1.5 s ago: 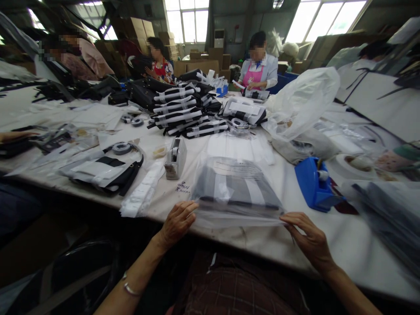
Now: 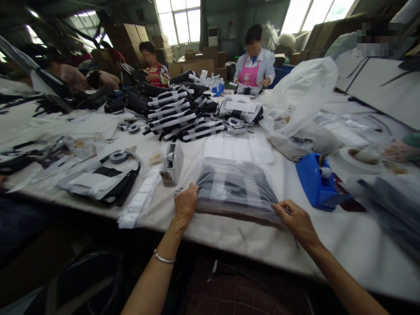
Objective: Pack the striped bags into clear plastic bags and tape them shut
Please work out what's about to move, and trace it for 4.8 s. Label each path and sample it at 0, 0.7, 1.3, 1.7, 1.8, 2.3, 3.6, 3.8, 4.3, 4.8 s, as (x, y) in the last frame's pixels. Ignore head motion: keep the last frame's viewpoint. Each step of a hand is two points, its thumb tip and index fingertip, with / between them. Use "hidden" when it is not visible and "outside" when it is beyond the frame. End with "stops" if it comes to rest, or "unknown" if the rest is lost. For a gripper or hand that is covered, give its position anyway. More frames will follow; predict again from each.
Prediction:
left hand: (196, 187)/(193, 189) (245, 223)/(243, 199) (236, 214)/(241, 200) (236, 215)/(241, 200) (236, 214)/(240, 200) (237, 214)/(241, 200) (245, 227)/(241, 202) stops
right hand: (272, 203)/(278, 211) (292, 212)/(307, 226) (338, 183)/(335, 187) (344, 204)/(344, 207) (347, 196)/(346, 198) (342, 200)/(359, 208) (218, 174)/(218, 171) (246, 195)/(247, 197) (246, 201)/(245, 196) (245, 199)/(241, 193)

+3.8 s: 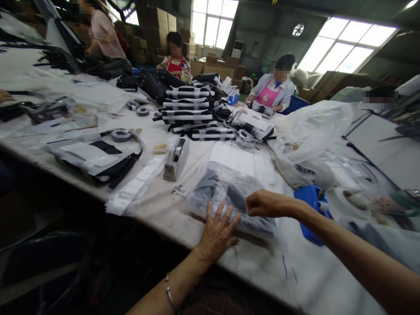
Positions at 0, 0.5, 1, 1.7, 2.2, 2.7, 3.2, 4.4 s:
striped bag packed in clear plastic: (232, 199) (232, 199) (232, 199) (232, 199) (232, 199) (232, 199) (229, 198) outside
left hand: (240, 242)/(241, 216) (239, 241)/(240, 216) (239, 240)/(240, 216) (238, 239)/(240, 216) (237, 238)/(241, 216) (216, 203)/(216, 188) (209, 183)/(200, 181) unknown
right hand: (250, 210)/(252, 213) (245, 216)/(246, 211) (244, 213)/(242, 206) (244, 215)/(233, 197) (234, 185)/(232, 176) (260, 179)/(251, 169) (215, 232)/(225, 196) outside

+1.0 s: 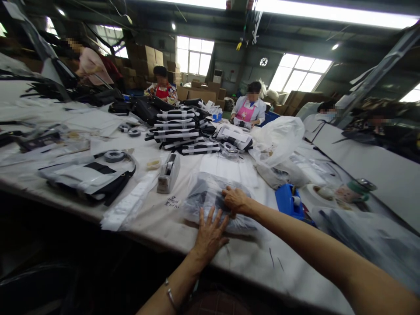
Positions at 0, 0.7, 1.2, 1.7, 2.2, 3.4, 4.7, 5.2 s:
striped bag packed in clear plastic: (220, 205) (220, 205) (220, 205) (220, 205) (218, 203) (385, 242) hidden hidden
left hand: (230, 240)/(229, 217) (229, 240)/(229, 217) (229, 239)/(230, 217) (207, 208)/(206, 194) (199, 191)/(192, 191) unknown
right hand: (233, 215)/(231, 209) (233, 217)/(223, 202) (222, 190)/(220, 183) (240, 181)/(234, 174) (208, 234)/(214, 200) outside (269, 169)/(268, 171) (226, 148)/(225, 147)

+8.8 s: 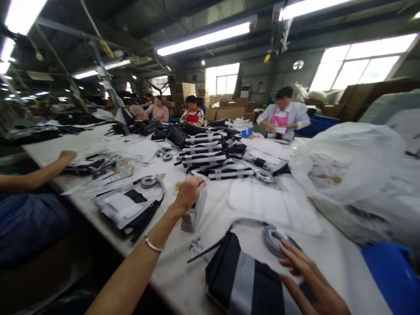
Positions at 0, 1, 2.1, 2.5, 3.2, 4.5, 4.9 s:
clear plastic bag with printed text: hidden hidden hidden hidden (272, 198) (265, 192) (270, 195)
left hand: (205, 184)/(206, 185) (242, 284)/(232, 293) (239, 264)/(234, 267) (230, 245)/(229, 246) (249, 219)/(251, 217) (266, 196)/(266, 197) (251, 203)/(251, 203)
right hand: (283, 278)/(278, 249) (256, 286)/(254, 290) (249, 284)/(242, 260) (289, 277)/(280, 264) (300, 236)/(302, 240) (273, 202)/(276, 202) (295, 215)/(291, 215)

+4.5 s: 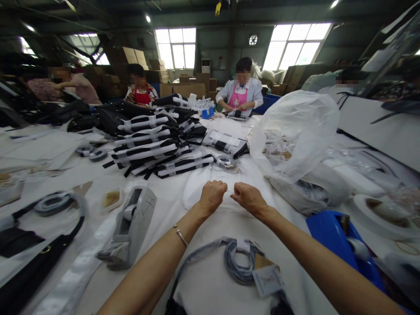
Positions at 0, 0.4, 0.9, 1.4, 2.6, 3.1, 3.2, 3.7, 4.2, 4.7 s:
black striped bag with coiled strap and tag: (230, 310) (230, 310) (230, 310) (230, 310) outside outside outside outside outside outside
clear plastic bag with printed text: (224, 186) (230, 189) (230, 190) (229, 196) (234, 244) (237, 260) (235, 269) outside outside outside
left hand: (225, 190)/(226, 191) (211, 201)/(211, 201) (181, 193)/(183, 196) (201, 224)/(193, 232) (164, 303)/(163, 290) outside outside outside outside outside
right hand: (233, 195)/(236, 194) (255, 203)/(252, 203) (276, 213)/(286, 212) (260, 227)/(273, 230) outside outside outside unknown

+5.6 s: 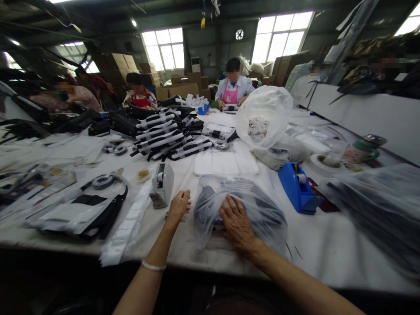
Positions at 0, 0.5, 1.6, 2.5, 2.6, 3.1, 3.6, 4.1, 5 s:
left hand: (188, 192)/(191, 198) (201, 175)/(197, 174) (208, 212)/(213, 208) (188, 245)/(180, 241) (186, 244)/(177, 243) (176, 244)/(170, 239) (223, 267)/(220, 249) (229, 253)/(228, 250) (245, 260)/(246, 258)
right hand: (222, 223)/(216, 208) (225, 229)/(218, 227) (290, 219)/(292, 220) (291, 258)/(299, 258) (291, 253)/(303, 260) (301, 271)/(317, 277) (275, 278)/(274, 271) (251, 268)/(249, 247) (266, 261)/(264, 245)

